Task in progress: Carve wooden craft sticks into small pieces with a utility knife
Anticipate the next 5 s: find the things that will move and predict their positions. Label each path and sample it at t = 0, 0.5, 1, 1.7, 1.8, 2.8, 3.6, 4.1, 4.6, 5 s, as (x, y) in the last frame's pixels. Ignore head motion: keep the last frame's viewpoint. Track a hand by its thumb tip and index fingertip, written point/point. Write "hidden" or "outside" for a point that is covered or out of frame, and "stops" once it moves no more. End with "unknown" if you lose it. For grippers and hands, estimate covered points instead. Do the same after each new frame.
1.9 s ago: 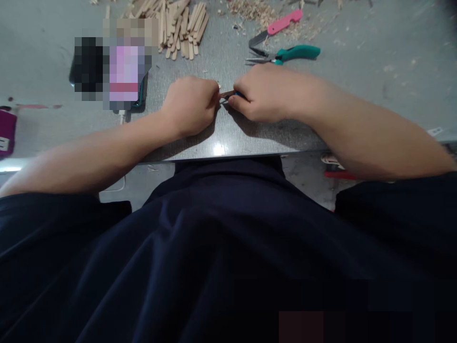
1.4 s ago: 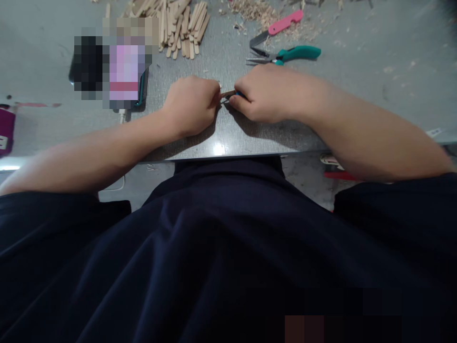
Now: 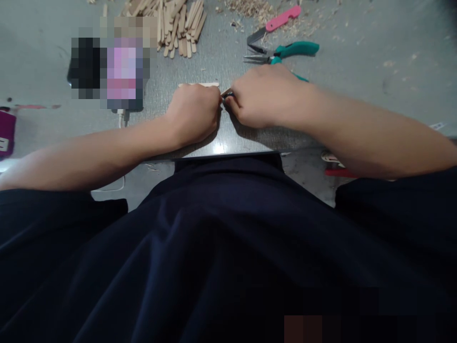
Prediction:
blue and black utility knife: (229, 92) (232, 94) (238, 93) (287, 22) (287, 23) (267, 45) (265, 74) (252, 79) (241, 95) (241, 95)
wooden craft stick: (222, 100) (223, 101) (227, 100) (230, 65) (230, 63) (229, 74) (235, 94) (230, 99) (225, 100) (224, 101)
left hand: (222, 106)/(219, 109) (218, 101)/(215, 111) (224, 104)/(221, 115) (233, 84)/(226, 100) (244, 93)/(235, 103) (241, 83)/(226, 98) (231, 84)/(225, 81) (222, 99)/(210, 102) (218, 97)/(210, 103) (221, 101)/(210, 104)
right hand: (227, 105)/(246, 102) (229, 103)/(249, 100) (240, 105)/(255, 98) (261, 50)/(280, 25) (261, 53)/(280, 22) (216, 78)/(238, 75) (245, 108)/(247, 100) (234, 101)/(257, 90) (223, 109)/(253, 98) (224, 107)/(253, 97)

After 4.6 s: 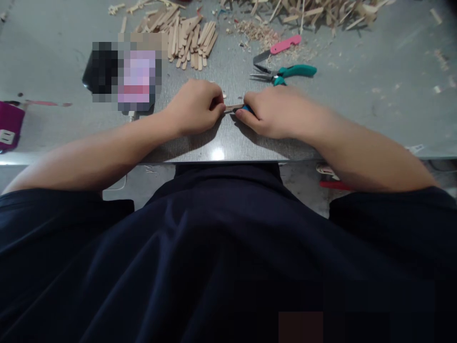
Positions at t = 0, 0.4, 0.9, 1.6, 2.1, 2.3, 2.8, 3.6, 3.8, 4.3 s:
left hand: (223, 107)/(216, 112) (226, 111)/(217, 114) (226, 113)/(218, 115) (228, 113)/(226, 118) (221, 116)/(223, 120) (224, 117)/(226, 119) (221, 115)/(222, 120) (226, 113)/(219, 124) (224, 112)/(217, 124) (228, 112)/(219, 124)
right hand: (228, 118)/(256, 111) (229, 117)/(257, 111) (228, 120)/(257, 112) (233, 115)/(245, 116) (232, 117)/(241, 111) (233, 116)/(243, 111) (229, 112)/(240, 112) (233, 115)/(245, 114) (233, 115)/(244, 114) (233, 110)/(243, 112)

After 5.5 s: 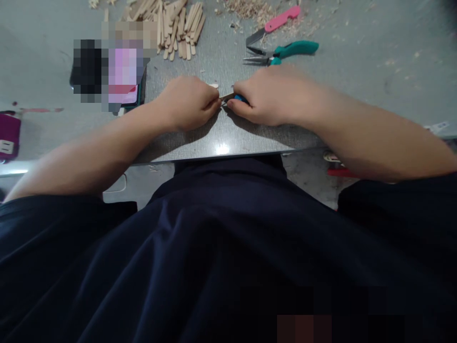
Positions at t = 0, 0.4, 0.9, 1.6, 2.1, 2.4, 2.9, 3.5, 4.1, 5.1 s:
blue and black utility knife: (239, 97) (239, 97) (234, 98) (241, 93) (263, 63) (256, 88) (261, 63) (256, 94) (261, 133) (284, 143)
wooden craft stick: (224, 101) (224, 102) (223, 97) (225, 96) (229, 93) (231, 104) (242, 73) (227, 131) (223, 136) (223, 137)
left hand: (221, 104)/(210, 116) (222, 105)/(217, 116) (222, 106)/(220, 118) (221, 102)/(212, 116) (224, 97)/(210, 116) (225, 106)/(203, 118) (224, 90)/(211, 108) (206, 157)/(215, 149) (213, 155)/(222, 142) (212, 151)/(223, 142)
right hand: (226, 105)/(239, 111) (224, 110)/(243, 110) (218, 113)/(236, 112) (231, 103)/(250, 101) (244, 87)/(257, 82) (250, 106)/(261, 104) (240, 90)/(257, 86) (241, 116)/(238, 108) (229, 140)/(243, 143) (236, 136)/(246, 144)

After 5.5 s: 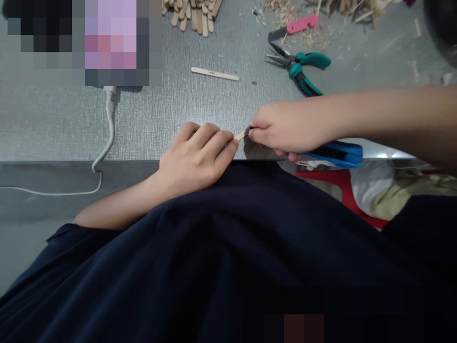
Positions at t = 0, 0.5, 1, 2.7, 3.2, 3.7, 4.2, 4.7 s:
blue and black utility knife: (314, 152) (322, 142) (318, 150) hidden hidden (299, 162) (279, 115) (253, 55)
wooden craft stick: (239, 137) (238, 141) (237, 140) (236, 137) (232, 139) (227, 139) (264, 44) (260, 17)
left hand: (227, 154)/(237, 143) (227, 153)/(239, 145) (231, 157)/(235, 146) (228, 156)/(236, 146) (231, 155)/(229, 153) (231, 157)/(229, 127) (256, 90)/(243, 111) (253, 47)/(243, 83)

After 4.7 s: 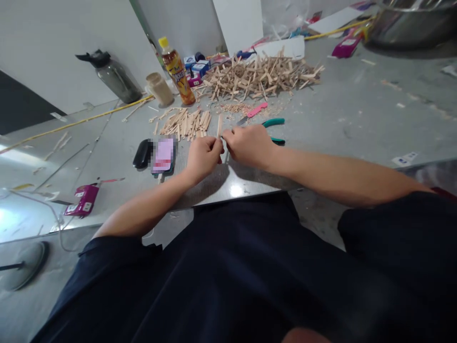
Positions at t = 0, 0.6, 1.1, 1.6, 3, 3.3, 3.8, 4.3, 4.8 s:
blue and black utility knife: (224, 142) (250, 163) (249, 165) (251, 167) (255, 165) (258, 163) (258, 162) (255, 162) (254, 162)
wooden craft stick: (219, 131) (218, 128) (222, 131) (223, 133) (226, 134) (228, 136) (228, 137) (227, 133) (225, 128)
left hand: (222, 140)/(223, 156) (218, 142)/(220, 151) (220, 144)/(218, 158) (222, 146)/(217, 159) (220, 144)/(217, 159) (219, 145)/(215, 159) (220, 143)/(213, 158) (222, 140)/(215, 155) (224, 139)/(221, 158)
right hand: (231, 143)/(228, 141) (223, 138)/(223, 146) (221, 144)/(221, 150) (221, 145)/(224, 151) (225, 147)/(229, 155) (227, 146)/(232, 156) (223, 149)/(237, 156) (220, 143)/(232, 154) (224, 138)/(229, 150)

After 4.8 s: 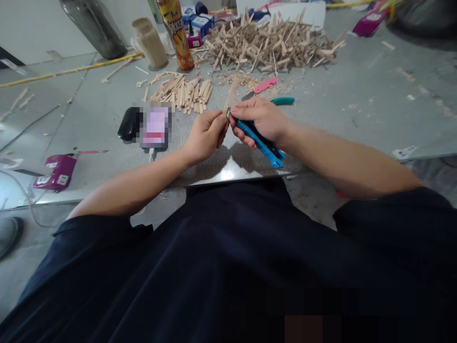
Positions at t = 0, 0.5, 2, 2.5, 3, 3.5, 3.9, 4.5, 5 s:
blue and black utility knife: (259, 141) (249, 113) (260, 142) (258, 144) (259, 145) (257, 148) (263, 144) (270, 139) (268, 139)
wooden craft stick: (231, 98) (230, 105) (230, 104) (229, 101) (231, 102) (233, 107) (235, 107) (239, 108) (235, 106)
left hand: (228, 112)/(223, 135) (225, 120)/(225, 137) (225, 120)/(225, 135) (223, 117)/(222, 134) (226, 118)/(223, 134) (231, 119)/(224, 135) (235, 114)/(225, 134) (231, 119)/(229, 135) (228, 120)/(228, 135)
right hand: (228, 111)/(233, 124) (227, 116)/(235, 114) (229, 115)/(233, 125) (225, 114)/(234, 124) (230, 115)/(234, 125) (229, 122)/(233, 129) (233, 123)/(233, 128) (231, 126)/(237, 134) (232, 122)/(234, 128)

